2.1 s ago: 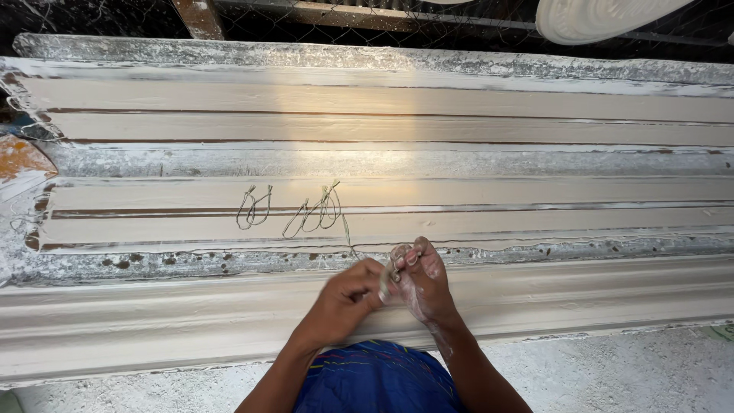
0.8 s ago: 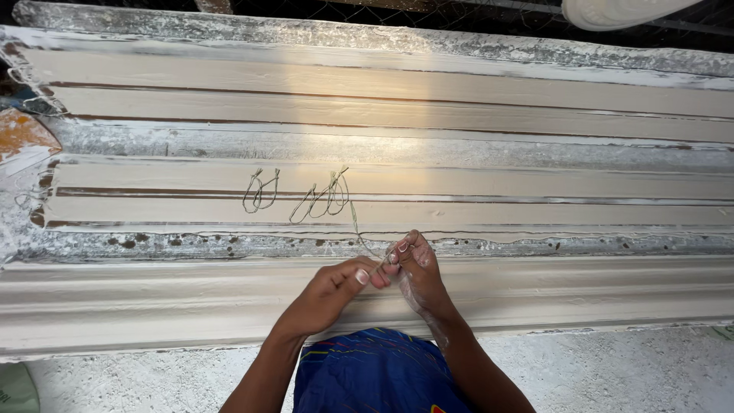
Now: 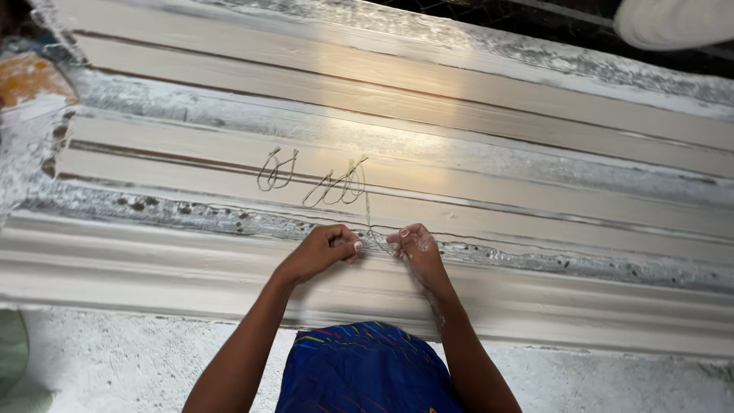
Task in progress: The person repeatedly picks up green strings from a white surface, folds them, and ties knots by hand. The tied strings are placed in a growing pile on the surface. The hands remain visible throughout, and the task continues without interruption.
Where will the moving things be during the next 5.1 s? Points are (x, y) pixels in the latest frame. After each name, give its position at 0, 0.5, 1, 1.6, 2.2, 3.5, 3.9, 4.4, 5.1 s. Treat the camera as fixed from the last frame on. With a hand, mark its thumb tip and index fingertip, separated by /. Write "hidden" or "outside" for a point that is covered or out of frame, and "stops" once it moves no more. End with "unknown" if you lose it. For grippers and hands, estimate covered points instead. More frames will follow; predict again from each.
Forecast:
green string: (376, 240) (299, 183) stops
green string: (368, 210) (385, 235) (411, 237) (408, 241) (404, 284) (369, 258) (346, 256) (315, 238) (309, 231)
left hand: (355, 244)/(354, 247) (318, 220)/(309, 204) (399, 268)/(409, 264) (403, 243)/(410, 251) (374, 276)/(393, 260) (360, 290)/(364, 285) (331, 263)/(335, 257) (302, 234)/(308, 235) (298, 239)/(303, 231)
right hand: (403, 230)/(401, 234) (386, 223)/(378, 228) (424, 215)/(413, 218) (419, 227)/(399, 222) (388, 269)/(387, 268) (374, 274)/(368, 268) (353, 261)/(356, 255) (323, 238)/(330, 231) (316, 226)/(317, 222)

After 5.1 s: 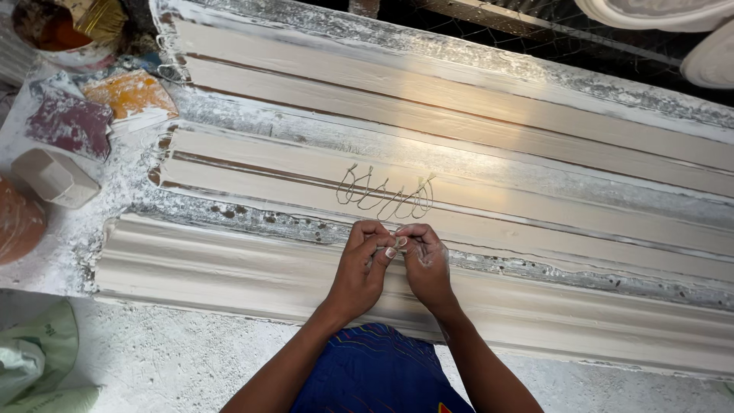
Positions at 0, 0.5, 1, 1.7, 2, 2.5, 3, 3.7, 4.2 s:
green string: (397, 243) (393, 240) (412, 245) (402, 250) (429, 268) (414, 253) (392, 248) (388, 258) (414, 254)
left hand: (392, 250)/(395, 243) (392, 242)/(394, 240) (414, 247)/(413, 242) (398, 243)/(402, 253) (414, 266)/(399, 287) (384, 244)/(395, 246) (381, 234)/(385, 218) (384, 232)/(375, 235) (403, 263)/(403, 265)
right hand: (400, 238)/(400, 234) (397, 245)/(398, 240) (420, 246)/(421, 241) (413, 252)/(408, 254) (449, 266)/(445, 274) (449, 244)/(434, 239) (415, 269)/(420, 272) (406, 274)/(413, 276) (430, 239)/(431, 241)

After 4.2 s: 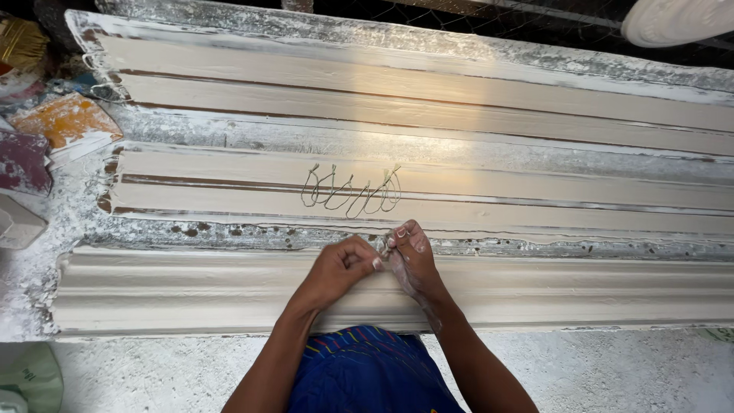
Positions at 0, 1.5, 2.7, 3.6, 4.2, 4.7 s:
green string: (385, 248) (317, 191) hidden hidden hidden hidden
bunch of knotted green string loops: (377, 194) (377, 194) (400, 203) (366, 183) (383, 187) (427, 193)
bunch of knotted green string loops: (318, 187) (316, 187) (402, 234) (500, 215) (514, 207) (516, 203)
left hand: (374, 258)/(375, 261) (302, 201)/(303, 187) (403, 198)/(406, 193) (362, 190)/(357, 184) (389, 192)/(384, 193) (422, 201)/(427, 190)
right hand: (400, 230)/(402, 231) (332, 195)/(336, 192) (401, 226)/(399, 223) (495, 226)/(493, 229) (507, 215)/(504, 219) (508, 217)/(504, 219)

